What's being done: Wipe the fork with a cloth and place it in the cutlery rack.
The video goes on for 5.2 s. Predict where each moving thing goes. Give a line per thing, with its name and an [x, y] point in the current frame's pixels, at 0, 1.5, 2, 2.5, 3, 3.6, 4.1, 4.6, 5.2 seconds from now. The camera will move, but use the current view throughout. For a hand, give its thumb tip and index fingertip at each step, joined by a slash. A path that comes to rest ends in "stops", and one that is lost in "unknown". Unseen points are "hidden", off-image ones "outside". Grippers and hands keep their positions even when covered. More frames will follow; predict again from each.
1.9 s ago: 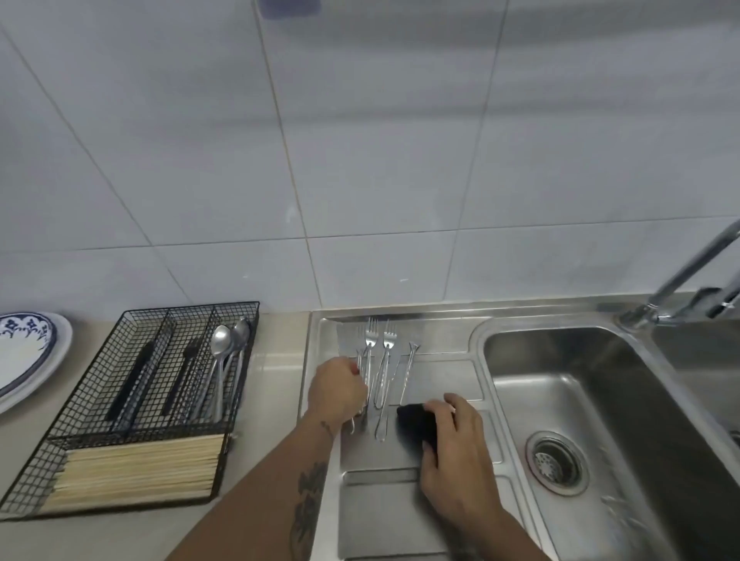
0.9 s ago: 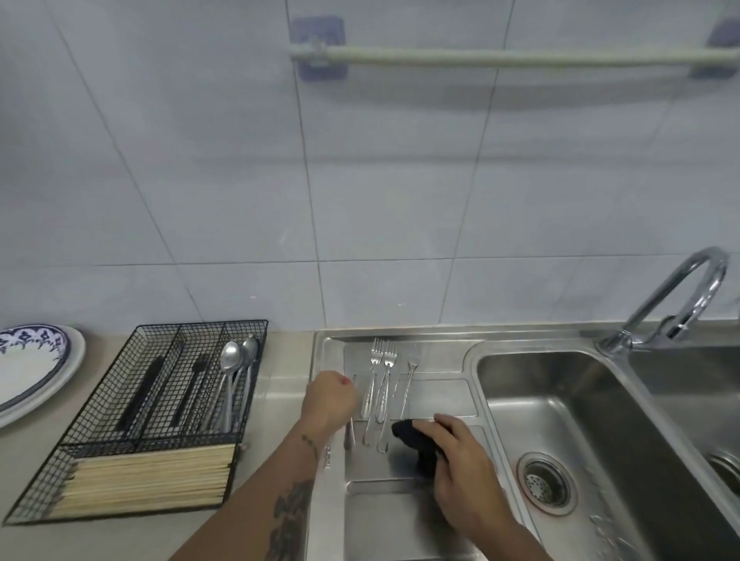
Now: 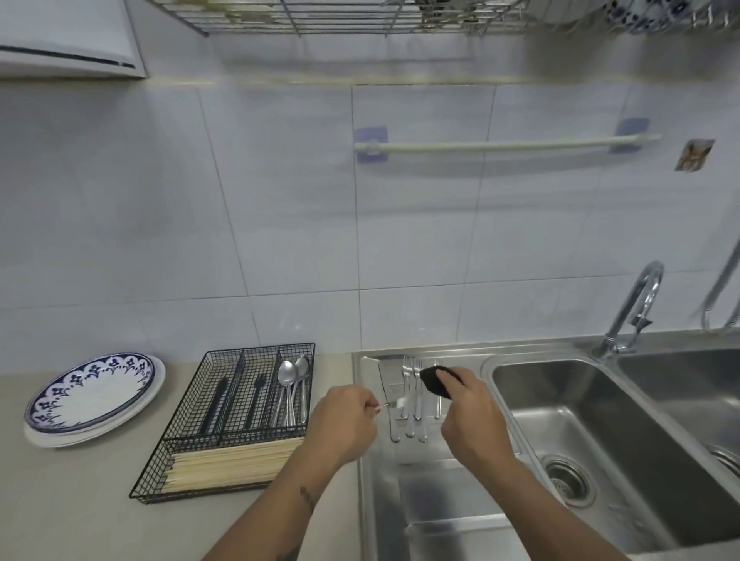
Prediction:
black cloth: [437, 381] [409, 388] [392, 383] [387, 392] [335, 382] [383, 374] [449, 389] [460, 391] [471, 395]
silver fork: [383, 406] [356, 379] [357, 379] [316, 390] [252, 375] [258, 386] [262, 394] stops
left hand: [367, 405]/[381, 410] [365, 375]/[368, 377] [349, 375]/[365, 380] [305, 377]/[322, 392] [252, 378]/[259, 370] [287, 367]/[292, 364] [394, 385]/[397, 386] [402, 395]/[404, 389] [400, 391]/[400, 395]
right hand: [457, 412]/[438, 369] [426, 421]/[412, 373] [410, 422]/[392, 372] [411, 413]/[389, 376] [355, 397]/[336, 370] [401, 389]/[384, 364] [469, 406]/[451, 378] [480, 406]/[457, 384] [487, 405]/[467, 389]

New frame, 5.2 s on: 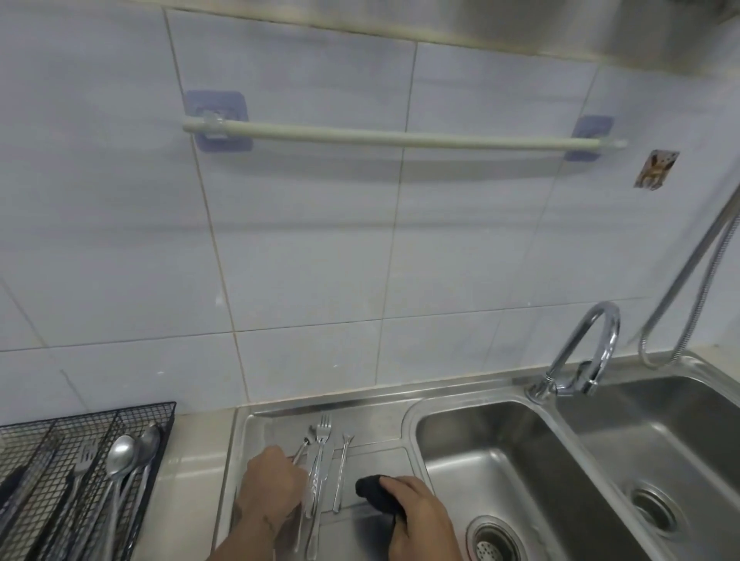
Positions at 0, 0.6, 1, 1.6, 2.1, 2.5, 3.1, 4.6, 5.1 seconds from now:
black cloth: [377, 493] [290, 516] [239, 517] [244, 511] [189, 534] [267, 482] [224, 523] [215, 528] [193, 518]
silver fork: [298, 456] [217, 502] outside outside outside [161, 530] [133, 515] [87, 525] [46, 487]
left hand: [290, 472]/[290, 477] [211, 498]/[220, 497] [158, 550]/[178, 539] outside outside [148, 547]/[164, 553] [133, 513]/[138, 516] [55, 495]/[80, 486] [31, 488]/[48, 455]
right hand: [398, 510]/[374, 481] [321, 549]/[289, 495] outside/[238, 519] outside/[254, 489] outside/[183, 523] [290, 522]/[273, 455] outside/[213, 505] [252, 551]/[226, 492] [222, 529]/[197, 485]

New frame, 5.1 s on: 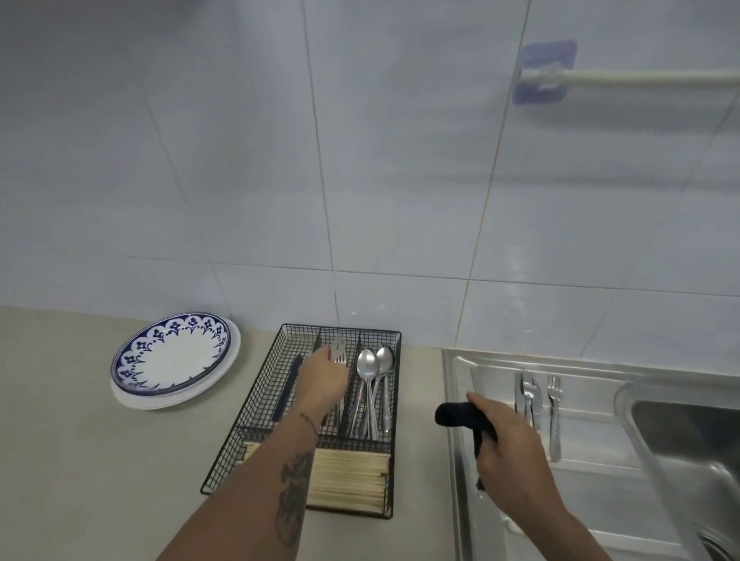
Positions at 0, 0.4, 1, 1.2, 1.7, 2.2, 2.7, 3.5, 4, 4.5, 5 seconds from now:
black cloth: [464, 419] [479, 416] [606, 469] [632, 482] [620, 471] [620, 470] [619, 469] [633, 415] [569, 432] [591, 454] [512, 468]
silver fork: [530, 403] [530, 403] [530, 403] [530, 403] [530, 403] [532, 400] [529, 397] [567, 417] [533, 456] [482, 491] [433, 440]
left hand: [337, 367]/[338, 348] [340, 381]/[338, 360] [509, 423]/[512, 416] [530, 440]/[533, 438] [540, 430]/[531, 418] [522, 423]/[521, 408] [521, 415]/[516, 411] [548, 413]/[558, 418] [525, 442]/[517, 465] [479, 488]/[493, 480] [452, 440]/[462, 439]
right hand: [489, 435]/[466, 395] [501, 432]/[482, 393] [635, 501]/[617, 448] [669, 516]/[644, 460] [655, 504]/[627, 451] [650, 498]/[622, 453] [654, 500]/[619, 453] [663, 450]/[641, 397] [600, 483]/[572, 418] [622, 473]/[593, 414] [541, 524]/[509, 446]

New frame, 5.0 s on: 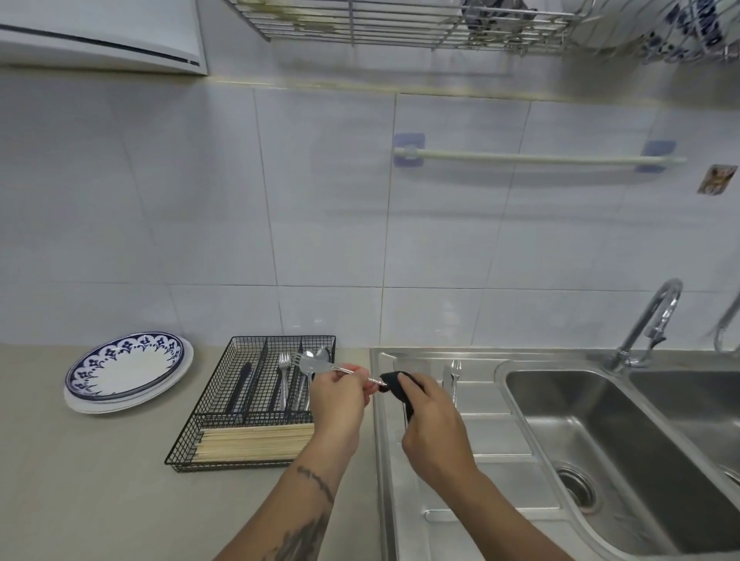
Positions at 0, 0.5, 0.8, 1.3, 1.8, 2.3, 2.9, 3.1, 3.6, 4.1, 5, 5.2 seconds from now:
black cloth: [399, 386] [423, 376] [417, 380] [410, 370] [412, 357] [387, 377] [389, 385] [405, 389] [495, 409] [504, 404] [506, 412] [475, 425]
silver fork: [347, 371] [362, 370] [369, 366] [390, 392] [379, 385] [279, 366] [282, 373] [281, 376] [279, 385] stops
silver fork: [454, 379] [454, 379] [454, 379] [454, 379] [454, 379] [454, 379] [454, 379] [454, 379] [454, 379] [454, 379] [469, 426] [456, 434]
left hand: [361, 374]/[367, 372] [373, 367]/[382, 380] [374, 364]/[392, 373] [384, 392]/[394, 412] [367, 386]/[376, 401] [273, 375]/[275, 359] [283, 382]/[281, 371] [306, 367]/[316, 358] [443, 400]/[439, 392] [456, 400]/[452, 395] [459, 433]/[456, 433] [451, 436]/[450, 441]
right hand: [418, 419]/[396, 372] [442, 395]/[420, 359] [431, 417]/[416, 370] [431, 386]/[411, 354] [428, 387]/[413, 349] [405, 383]/[387, 358] [403, 392]/[390, 369] [418, 397]/[405, 372] [509, 420]/[498, 395] [520, 412]/[504, 388] [523, 424]/[506, 398] [496, 447]/[477, 417]

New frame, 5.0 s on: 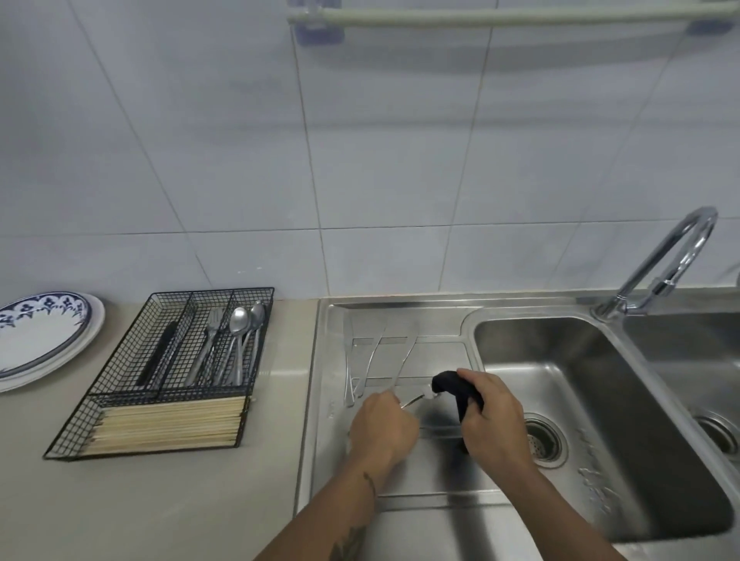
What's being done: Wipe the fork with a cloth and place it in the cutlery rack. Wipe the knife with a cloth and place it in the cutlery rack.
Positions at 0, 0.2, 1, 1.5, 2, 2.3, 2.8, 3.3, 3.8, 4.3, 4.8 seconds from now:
black cloth: [456, 389] [415, 405] [292, 388] [264, 368] [301, 351] [332, 357] [295, 367] [292, 359] [286, 372] [303, 363] [360, 371]
silver fork: [409, 404] [387, 421] [251, 410] [241, 391] [268, 377] [263, 375] [238, 347] [250, 348] [216, 346] [196, 333] [184, 349]
left hand: [399, 411]/[399, 406] [383, 421]/[384, 423] [236, 408]/[246, 404] [220, 399]/[246, 394] [246, 379]/[264, 386] [252, 394]/[269, 392] [242, 354]/[249, 349] [258, 349]/[261, 355] [202, 336]/[216, 350] [187, 343]/[190, 324] [260, 341]/[274, 326]
right hand: [474, 404]/[457, 371] [437, 432]/[418, 395] [319, 423]/[285, 383] [299, 402]/[264, 364] [332, 387]/[304, 340] [352, 366]/[327, 329] [316, 394]/[292, 349] [321, 386]/[297, 341] [307, 381]/[284, 353] [324, 369]/[300, 347] [378, 382]/[362, 352]

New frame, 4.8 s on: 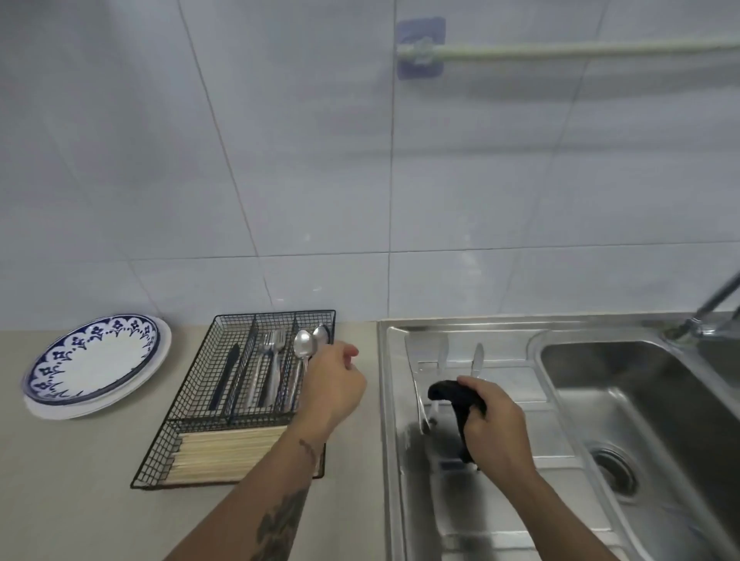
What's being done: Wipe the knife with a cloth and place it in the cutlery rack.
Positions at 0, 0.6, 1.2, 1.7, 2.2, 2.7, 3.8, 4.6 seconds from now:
black cloth: [456, 398] [560, 424] [533, 409] [518, 374] [464, 381] [438, 379] [431, 370] [406, 378]
silver table knife: [476, 367] [476, 367] [475, 379] [471, 389] [413, 393] [407, 394] [377, 347] [350, 349]
left hand: [347, 365]/[358, 349] [476, 399]/[473, 401] [472, 402]/[462, 391] [461, 386]/[465, 394] [396, 389]/[403, 391] [397, 392]/[398, 410] [395, 351]/[394, 350] [362, 348]/[366, 354]
right hand: [475, 410]/[457, 378] [584, 436]/[559, 401] [549, 420]/[530, 389] [539, 399]/[520, 359] [478, 412]/[461, 368] [453, 430]/[427, 384] [453, 414]/[434, 357] [432, 403]/[399, 368]

